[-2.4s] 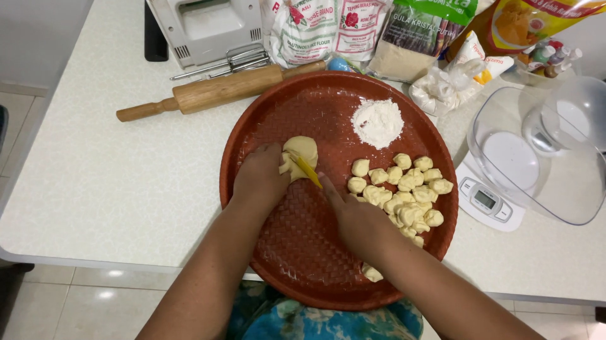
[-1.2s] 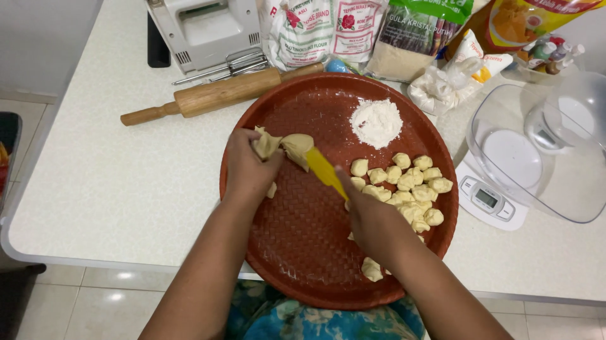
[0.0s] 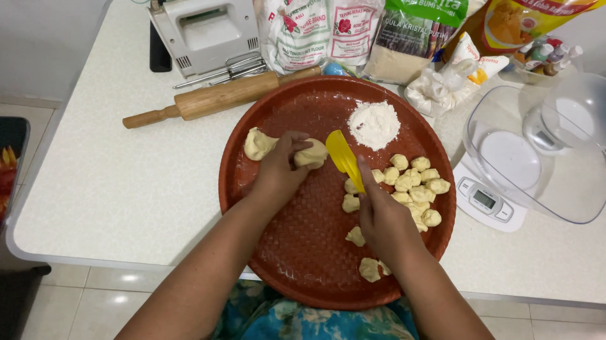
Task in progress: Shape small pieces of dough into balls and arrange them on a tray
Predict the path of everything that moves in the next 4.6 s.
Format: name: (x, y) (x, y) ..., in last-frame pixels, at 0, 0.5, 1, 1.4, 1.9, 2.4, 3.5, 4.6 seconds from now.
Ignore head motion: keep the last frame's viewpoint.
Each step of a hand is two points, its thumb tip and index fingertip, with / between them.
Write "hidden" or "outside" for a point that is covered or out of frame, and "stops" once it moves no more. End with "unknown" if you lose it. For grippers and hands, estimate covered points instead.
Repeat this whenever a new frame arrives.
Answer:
yellow plastic spatula: (347, 162) (353, 166) (345, 164) (379, 149) (396, 146) (347, 165) (305, 167) (297, 159)
large rounded dough lump: (311, 154) (311, 157) (315, 159) (330, 122) (344, 123) (318, 156) (313, 154) (312, 152)
left hand: (312, 167)/(307, 138) (308, 173)/(309, 139) (314, 172)/(311, 143) (331, 136)/(330, 102) (346, 132)/(348, 96) (316, 169)/(320, 154) (290, 174)/(290, 167) (290, 174)/(289, 167)
right hand: (363, 200)/(362, 162) (369, 202)/(369, 165) (361, 200)/(361, 161) (388, 188)/(400, 150) (403, 188)/(419, 147) (364, 202)/(359, 161) (334, 210)/(317, 166) (325, 197)/(311, 159)

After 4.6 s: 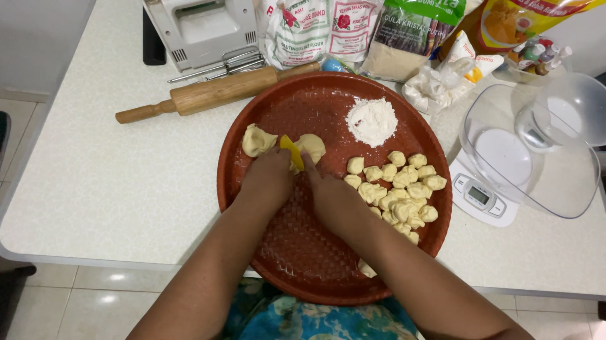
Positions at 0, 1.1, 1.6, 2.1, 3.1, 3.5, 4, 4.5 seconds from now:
yellow plastic spatula: (294, 155) (287, 163) (342, 128) (360, 139) outside outside outside outside
small dough piece: hidden (274, 166) (287, 158) (330, 179) (499, 158) stops
left hand: (287, 170)/(285, 163) (268, 167)/(271, 157) (287, 169)/(285, 141) (334, 183)/(334, 164) (289, 163)/(291, 154) (283, 162)/(285, 154) (281, 163)/(284, 155) (278, 165)/(281, 156)
right hand: (323, 193)/(308, 155) (316, 205)/(299, 164) (351, 170)/(347, 150) (343, 176)/(349, 169) outside outside outside outside

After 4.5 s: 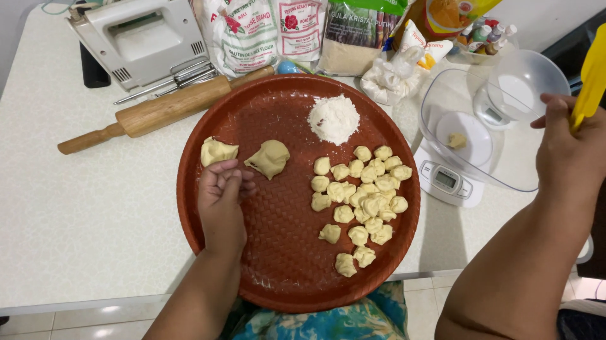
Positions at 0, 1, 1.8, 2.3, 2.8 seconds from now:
yellow plastic spatula: (591, 83) (301, 187) (256, 195) (275, 209) (280, 174)
tiny dough scrap: hidden (257, 198) (248, 199) (243, 200) (216, 179)
left hand: (235, 174)/(236, 166) (259, 199)/(265, 193) (257, 205)/(255, 209) (249, 201)/(245, 199) (221, 180)/(223, 171)
right hand: (560, 103)/(546, 100) (322, 219)/(315, 176) (296, 238)/(269, 196) (317, 252)/(290, 208) (289, 196)/(287, 182)

